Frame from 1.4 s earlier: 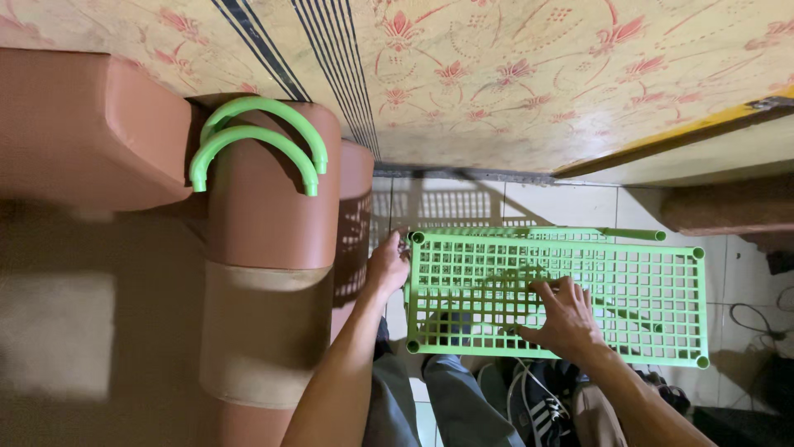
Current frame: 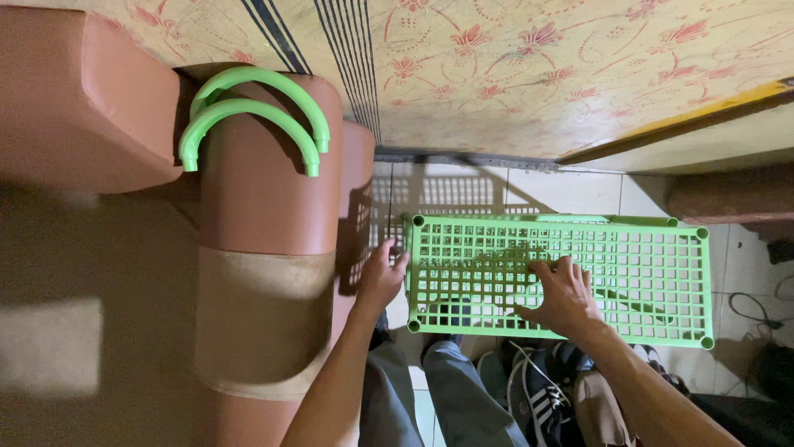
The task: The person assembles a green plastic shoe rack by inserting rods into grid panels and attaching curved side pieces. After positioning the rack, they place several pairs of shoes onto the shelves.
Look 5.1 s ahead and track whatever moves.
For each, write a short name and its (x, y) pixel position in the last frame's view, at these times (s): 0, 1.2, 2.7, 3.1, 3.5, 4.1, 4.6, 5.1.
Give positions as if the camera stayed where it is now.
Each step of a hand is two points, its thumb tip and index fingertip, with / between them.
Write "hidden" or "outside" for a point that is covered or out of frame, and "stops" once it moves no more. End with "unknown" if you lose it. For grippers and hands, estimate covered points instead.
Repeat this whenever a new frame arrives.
green plastic grid shoe rack: (558, 281) (556, 281) (527, 256) (524, 257) (527, 257) (520, 259) (520, 259) (511, 265)
left hand: (407, 252)/(394, 239) (410, 331)/(400, 303) (624, 241)/(621, 211) (638, 237)/(646, 203) (641, 238)/(649, 205) (628, 241)/(633, 213) (631, 242)/(637, 212) (612, 342)/(642, 298)
right hand: (516, 314)/(529, 269) (514, 314)/(529, 270) (688, 253)/(703, 251) (665, 236)/(670, 228) (664, 237)/(666, 228) (659, 239)/(660, 230) (657, 241)/(661, 230) (654, 332)/(652, 307)

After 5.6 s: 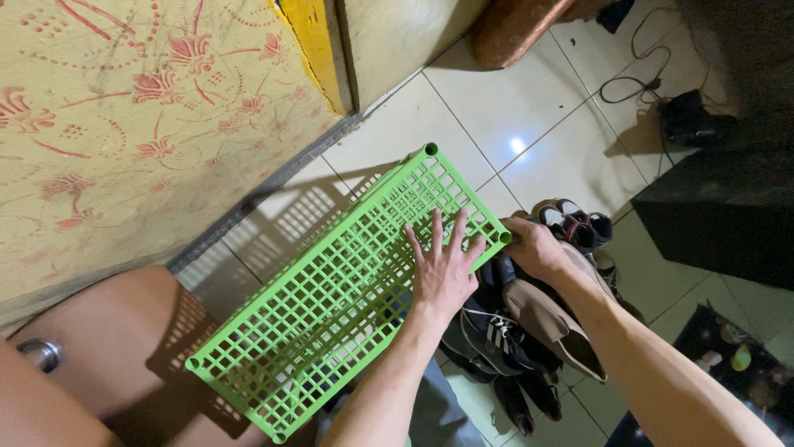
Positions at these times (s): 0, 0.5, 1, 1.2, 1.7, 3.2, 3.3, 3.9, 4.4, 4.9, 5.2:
green plastic grid shoe rack: (350, 291) (347, 292) (344, 271) (343, 270) (344, 272) (337, 292) (333, 299) (319, 309) (315, 312) (319, 314) (334, 308)
left hand: (473, 284)/(480, 235) (457, 230)/(443, 185) (434, 183)/(424, 140) (433, 186)/(425, 143) (437, 192)/(421, 145) (303, 331)/(246, 305) (289, 353)/(224, 328) (292, 387)/(228, 330) (297, 387)/(232, 330) (313, 408)/(241, 356) (316, 406)/(249, 353)
right hand: (500, 246)/(493, 225) (465, 229)/(475, 179) (424, 201)/(432, 148) (423, 204)/(430, 148) (441, 225)/(439, 175) (386, 291)/(377, 232) (340, 332)/(319, 267) (294, 391)/(223, 330) (297, 394)/(233, 327) (296, 398)/(236, 327) (300, 389)/(242, 325)

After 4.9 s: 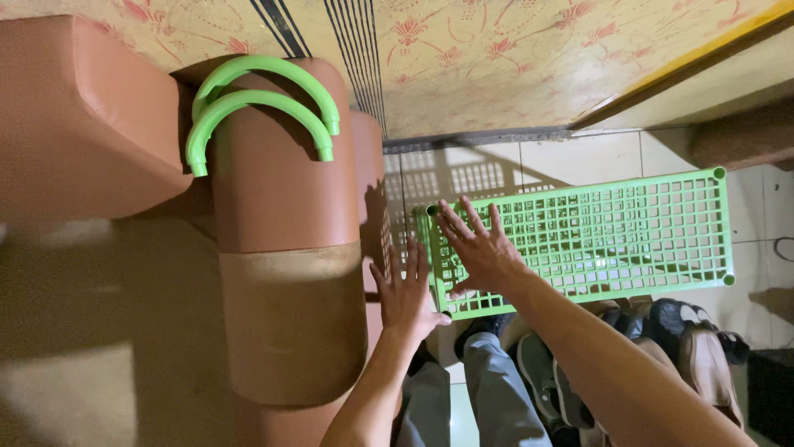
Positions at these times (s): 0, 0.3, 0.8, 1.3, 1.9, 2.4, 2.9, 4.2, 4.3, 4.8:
green plastic grid shoe rack: (581, 245) (589, 249) (568, 252) (577, 251) (573, 206) (563, 169) (559, 153) (562, 141) stops
green curved side piece: (257, 97) (257, 97) (257, 97) (257, 97) (257, 97) (257, 97) (257, 97) (257, 97) (257, 97) (207, 102)
left hand: (447, 323)/(420, 244) (446, 323)/(424, 246) (497, 320)/(499, 252) (483, 298)/(514, 249) (476, 278)/(507, 208) (471, 251)/(503, 172) (467, 235)/(500, 155) (283, 198)/(239, 163) (265, 203)/(211, 164) (244, 211)/(188, 178)
right hand: (451, 304)/(438, 219) (454, 300)/(442, 220) (586, 294)/(589, 226) (606, 312)/(599, 237) (620, 273)/(596, 200) (614, 239)/(587, 167) (609, 225)/(582, 151) (399, 166)/(403, 143) (347, 165)/(345, 136) (262, 116)/(272, 97)

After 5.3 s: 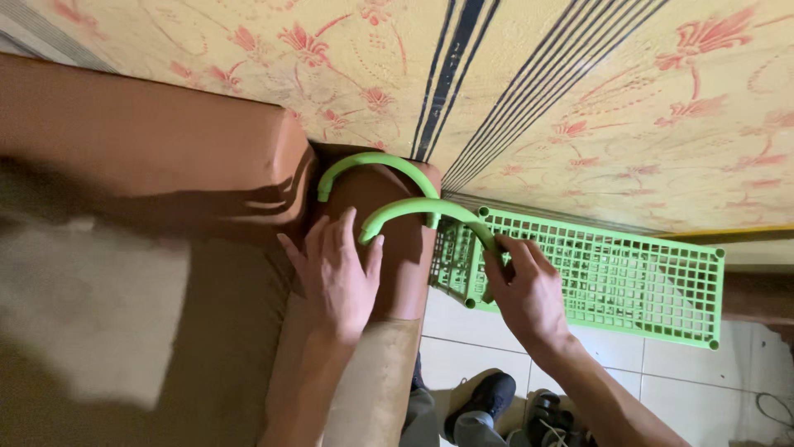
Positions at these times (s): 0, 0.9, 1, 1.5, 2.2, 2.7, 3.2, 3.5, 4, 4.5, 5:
green curved side piece: (434, 206) (556, 319) (558, 320) (533, 267) (519, 266) (513, 265) (510, 265) (515, 260) (510, 258) (509, 272) (508, 272)
left hand: (378, 239)/(349, 210) (505, 288)/(513, 267) (503, 293)/(507, 260) (480, 339)/(473, 293) (476, 347)/(466, 302) (476, 347)/(464, 302) (502, 333)/(480, 299) (515, 315)/(501, 290) (510, 313)/(498, 293) (501, 280)/(490, 259) (495, 259)/(487, 221)
right hand: (487, 257)/(496, 242) (567, 340)/(561, 295) (563, 334)/(556, 293) (531, 277)/(541, 239) (514, 273)/(525, 239) (506, 274)/(519, 242) (503, 278)/(517, 246) (509, 265)/(524, 237) (502, 256)/(514, 227) (502, 251)/(516, 220) (502, 249)/(519, 218)

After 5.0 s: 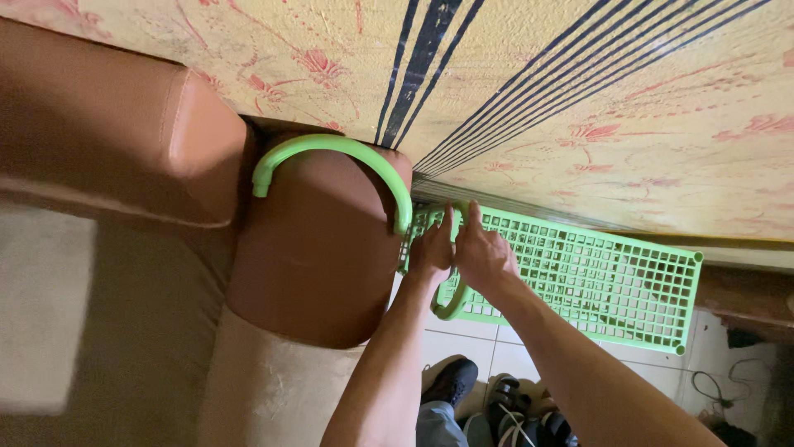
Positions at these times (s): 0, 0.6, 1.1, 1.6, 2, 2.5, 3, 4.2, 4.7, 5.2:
green curved side piece: (463, 258) (460, 262) (454, 241) (450, 247) (453, 244) (448, 244) (446, 251) stops
green curved side piece: (339, 143) (339, 143) (339, 143) (339, 143) (339, 143) (339, 143) (339, 143) (333, 121) (416, 162) (636, 316)
left hand: (451, 242)/(445, 200) (445, 244)/(445, 206) (428, 278)/(420, 258) (426, 283)/(417, 266) (428, 277)/(420, 270) (425, 277)/(419, 234) (421, 284)/(437, 232) (345, 235)/(332, 186) (365, 212)/(347, 159) (566, 280)/(583, 268)
right hand: (458, 234)/(479, 200) (457, 231)/(473, 203) (441, 255)/(462, 233) (432, 301)/(436, 303) (430, 302)/(437, 305) (436, 292)/(473, 242) (433, 300)/(454, 233) (394, 192)/(410, 163) (461, 232)/(468, 214) (614, 374)/(631, 333)

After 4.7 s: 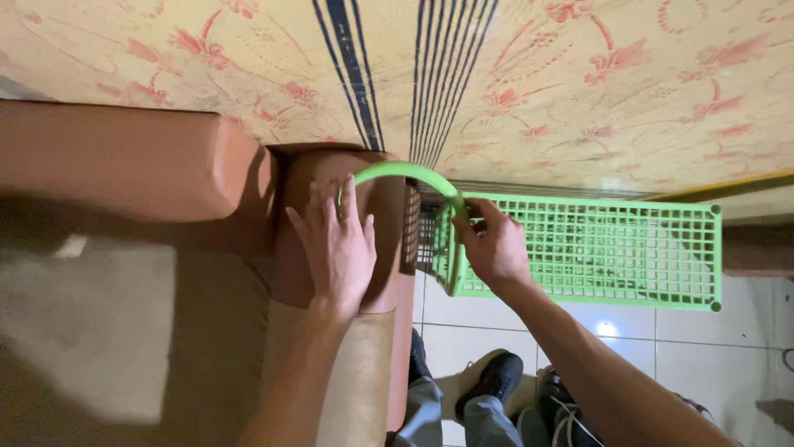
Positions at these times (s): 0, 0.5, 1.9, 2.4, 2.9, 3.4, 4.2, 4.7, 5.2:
green curved side piece: (402, 169) (620, 264) (747, 257) (741, 257) (738, 259) (730, 265) (729, 262) (711, 260) (710, 262)
left hand: (372, 217)/(349, 177) (565, 246)/(579, 232) (641, 304)/(665, 242) (641, 301)/(664, 241) (642, 301)/(664, 241) (644, 301)/(662, 237) (624, 284)/(657, 235) (618, 240)/(653, 207) (631, 280)/(662, 213)
right hand: (457, 219)/(462, 203) (632, 327)/(646, 286) (728, 276)/(742, 243) (722, 273)/(738, 242) (715, 272)/(736, 241) (707, 296)/(720, 283) (703, 295)/(716, 292) (688, 297)/(705, 286) (701, 226)/(706, 213)

